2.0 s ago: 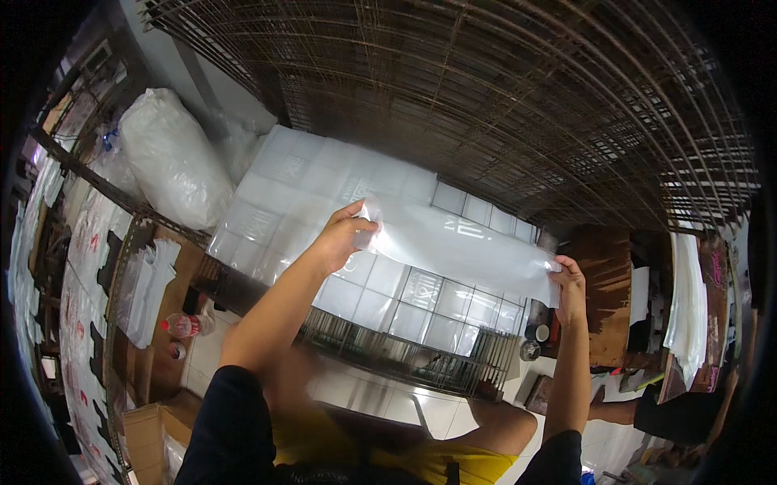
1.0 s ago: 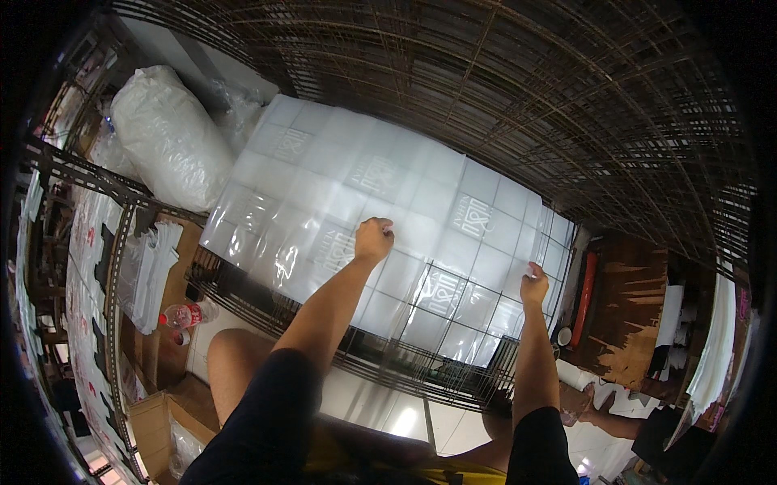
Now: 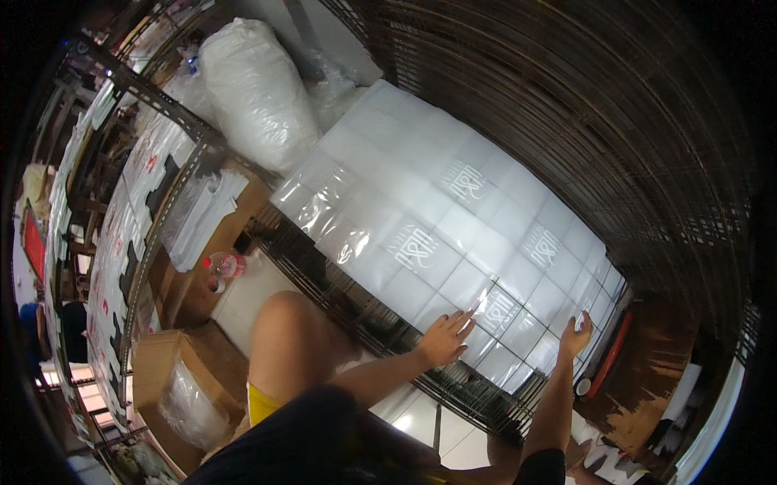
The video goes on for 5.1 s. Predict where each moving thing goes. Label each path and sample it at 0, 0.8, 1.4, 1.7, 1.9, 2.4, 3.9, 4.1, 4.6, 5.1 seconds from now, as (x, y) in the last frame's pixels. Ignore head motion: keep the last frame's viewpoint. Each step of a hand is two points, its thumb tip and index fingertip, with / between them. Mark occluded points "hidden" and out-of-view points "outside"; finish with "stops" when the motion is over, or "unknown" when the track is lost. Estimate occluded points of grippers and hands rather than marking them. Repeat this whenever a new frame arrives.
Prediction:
left hand: (464, 347)/(473, 321) (460, 352)/(477, 328) (421, 383)/(438, 358) (423, 396)/(438, 368) (428, 403)/(446, 374) (561, 451)/(548, 473) (411, 310)/(408, 305) (411, 309)/(407, 300) (407, 306)/(404, 295) (404, 307)/(402, 297)
right hand: (573, 321)/(585, 311) (582, 388)/(594, 381) unknown

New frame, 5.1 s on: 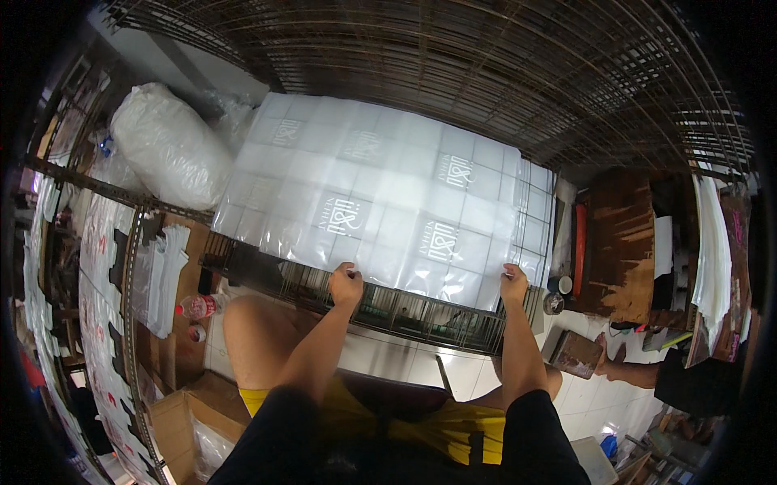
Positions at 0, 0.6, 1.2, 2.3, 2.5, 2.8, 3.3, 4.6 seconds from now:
left hand: (357, 274)/(351, 266) (372, 268)/(361, 253) (393, 373)/(388, 351) (406, 362)/(410, 338) (405, 362)/(410, 337) (405, 362)/(409, 337) (403, 362)/(410, 337) (396, 363)/(399, 338)
right hand: (504, 274)/(506, 265) (519, 280)/(523, 270) (537, 389)/(544, 379) (525, 395)/(528, 386) stops

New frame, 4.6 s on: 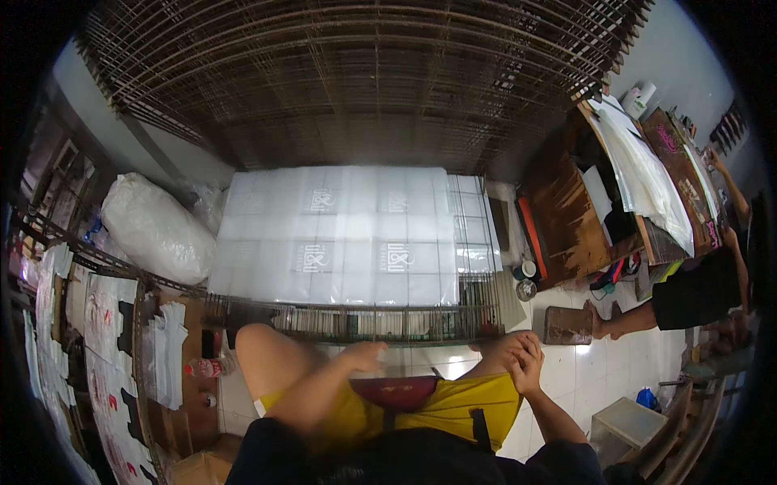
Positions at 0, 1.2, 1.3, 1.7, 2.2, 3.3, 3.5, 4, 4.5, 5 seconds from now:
translucent plastic bag with white logo: hidden hidden hidden hidden (679, 150) (568, 197) (516, 209) (471, 275) (486, 191) (470, 192)
left hand: (386, 368)/(384, 348) (380, 369)/(379, 350) (378, 369)/(376, 350) (374, 369)/(369, 353) (377, 366)/(372, 351) (534, 197)/(530, 200) (503, 195)/(500, 191) (425, 270)/(422, 244) (429, 179)/(430, 179) (431, 246)/(413, 225)
right hand: (512, 360)/(513, 353) (509, 362)/(513, 348) (512, 356)/(517, 343) (610, 267)/(618, 258) (665, 163)/(676, 140) (565, 247)/(562, 225) (599, 277)/(607, 260) (545, 293)/(505, 295) (534, 188)/(529, 182) (513, 248)/(513, 239)

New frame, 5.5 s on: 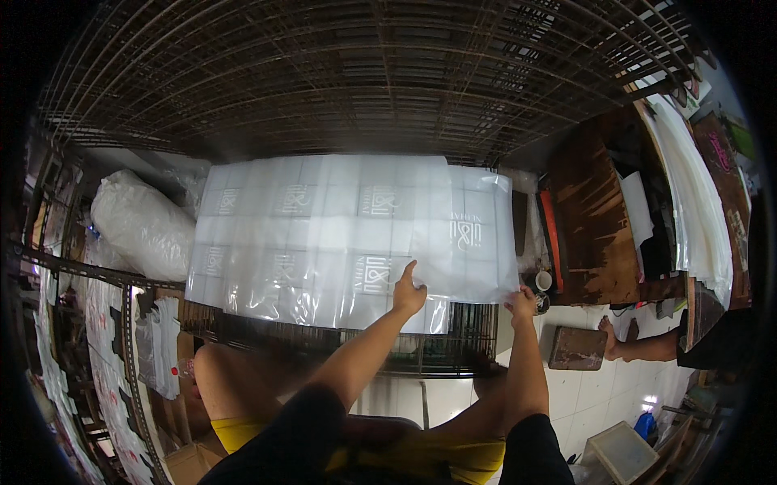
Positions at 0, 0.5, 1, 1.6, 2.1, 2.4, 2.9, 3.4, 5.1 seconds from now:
translucent plastic bag with white logo: (463, 235) (458, 226) (456, 229) (457, 234) (455, 228) (456, 227) stops
wire drying rack shelf: (352, 82) (352, 82) (352, 82) (352, 82) (352, 82) (352, 82) (352, 82) (374, 59) (341, 237)
left hand: (422, 285)/(412, 261) (414, 283)/(413, 276) (413, 288)/(409, 280) (410, 297)/(409, 287) (406, 288)/(407, 280) (391, 285)/(391, 279) (351, 233)/(345, 220) outside (375, 371)/(375, 361)
right hand: (512, 293)/(516, 286) (507, 284)/(510, 276) (508, 285)/(512, 277) (510, 293)/(512, 285) (511, 285)/(513, 276) (511, 286)/(513, 277) (518, 280)/(527, 273) (686, 265)/(693, 255) unknown

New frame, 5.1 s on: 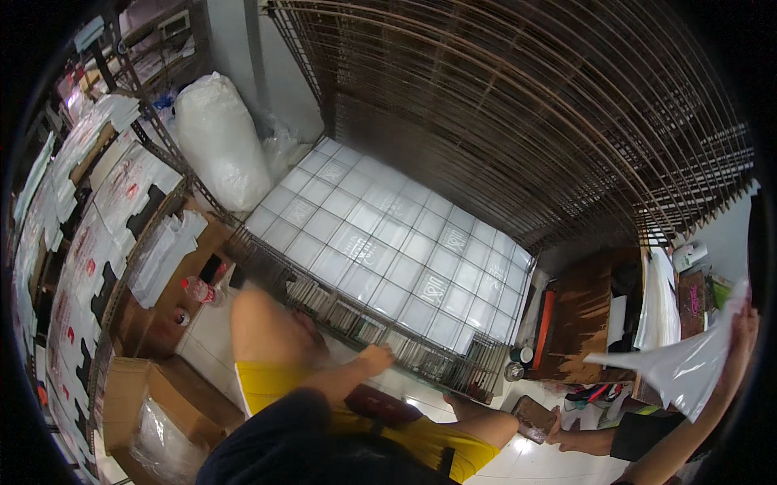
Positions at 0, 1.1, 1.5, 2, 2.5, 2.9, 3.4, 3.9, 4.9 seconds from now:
translucent plastic bag with white logo: (686, 361) (300, 159) (325, 171) (332, 178) stops
left hand: (387, 367)/(389, 359) (391, 371)/(402, 353) (394, 354)/(398, 350) (397, 350)/(400, 346) (398, 351)/(400, 345) (393, 354)/(395, 350) (378, 372)/(393, 353) (376, 402)/(388, 377) (415, 403)/(421, 379)
right hand: (729, 322)/(738, 291) (358, 155)/(356, 130) (367, 200)/(377, 183) (376, 206)/(381, 195) (378, 205)/(385, 196) (379, 208)/(386, 198) (545, 290)/(557, 281) (624, 361)/(641, 365) (673, 337)/(686, 341)

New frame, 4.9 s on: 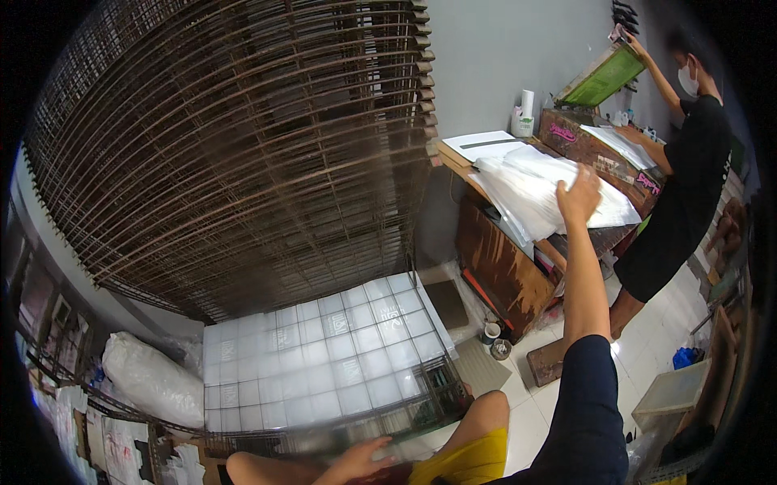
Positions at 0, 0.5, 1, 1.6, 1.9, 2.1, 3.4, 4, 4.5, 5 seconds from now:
translucent plastic bag with white logo: (544, 184) (531, 189) (576, 208) (351, 345) (332, 372) (301, 376) (282, 344) stops
left hand: (395, 460)/(389, 440) (417, 436)/(415, 415) (448, 359)/(499, 371) (283, 423)/(314, 405) (262, 405)/(262, 401) (237, 380)/(235, 382) (248, 379)/(245, 377) (249, 381)/(245, 379) (245, 391)/(236, 388) (303, 460)/(307, 429)
right hand: (562, 185)/(578, 169) (562, 174)/(558, 170) (583, 139)/(570, 124) (375, 257)/(350, 211) (377, 318)/(367, 305) (338, 317)/(332, 311) (340, 338)/(336, 330) (340, 339)/(338, 330) (363, 351)/(363, 342) (498, 283)/(504, 271)

